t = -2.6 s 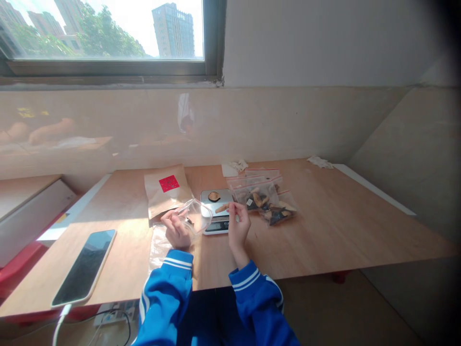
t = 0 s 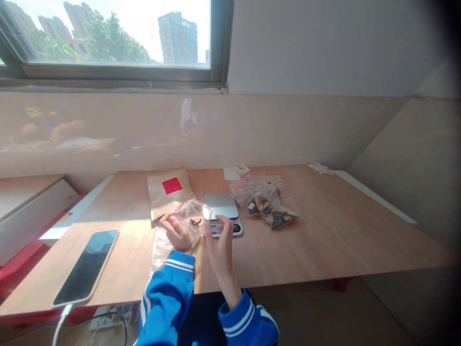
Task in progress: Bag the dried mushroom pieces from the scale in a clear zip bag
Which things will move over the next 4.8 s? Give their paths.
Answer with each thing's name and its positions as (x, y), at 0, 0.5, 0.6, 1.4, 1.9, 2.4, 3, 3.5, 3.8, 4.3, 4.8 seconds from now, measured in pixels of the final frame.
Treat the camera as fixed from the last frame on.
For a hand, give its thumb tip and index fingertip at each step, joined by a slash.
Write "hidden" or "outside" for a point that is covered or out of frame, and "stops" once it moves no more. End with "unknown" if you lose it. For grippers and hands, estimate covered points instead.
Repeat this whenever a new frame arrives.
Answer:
clear zip bag with red seal: (200, 219) (210, 219) (215, 227) (227, 233) (234, 236) (233, 239) (232, 237) (230, 237) (229, 238) stops
right hand: (209, 225)/(215, 217) (220, 222)/(219, 212) (228, 222)/(229, 214) (253, 224)/(241, 222) (262, 224)/(251, 225) (261, 226)/(253, 224) (265, 226)/(257, 226) (258, 227)/(252, 226) (257, 226)/(249, 225) (255, 228)/(250, 227) (249, 229)/(247, 227)

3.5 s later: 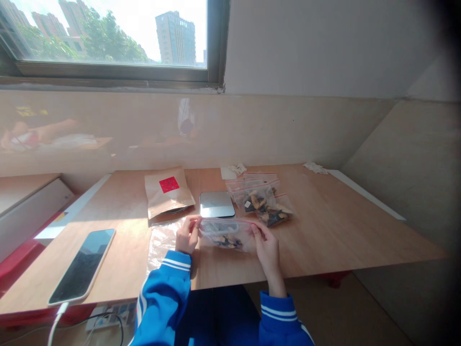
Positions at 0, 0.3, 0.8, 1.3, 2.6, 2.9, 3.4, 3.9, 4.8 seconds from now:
left hand: (199, 223)/(200, 221) (199, 222)/(200, 221) (199, 224)/(199, 223) (200, 224)/(200, 222) (203, 222)/(202, 224) (207, 223)/(205, 222) (207, 223)/(205, 223) (207, 224)/(206, 224) (209, 226)/(205, 225)
right hand: (254, 225)/(248, 224) (252, 224)/(245, 223) (251, 226)/(246, 226) (245, 227)/(243, 225) (245, 227)/(243, 227) (240, 228)/(238, 225) (240, 226)/(238, 226) (241, 227)/(238, 226) (232, 229)/(231, 229)

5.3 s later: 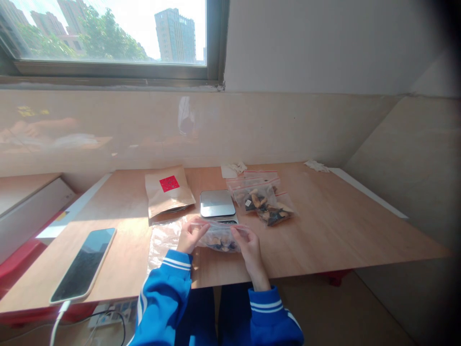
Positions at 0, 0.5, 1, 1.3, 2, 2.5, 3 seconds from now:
right hand: (232, 228)/(230, 228) (228, 233)/(225, 229) (227, 231)/(226, 233) (227, 231)/(225, 230) (221, 233)/(220, 235) (220, 232)/(219, 230) (219, 232)/(216, 232)

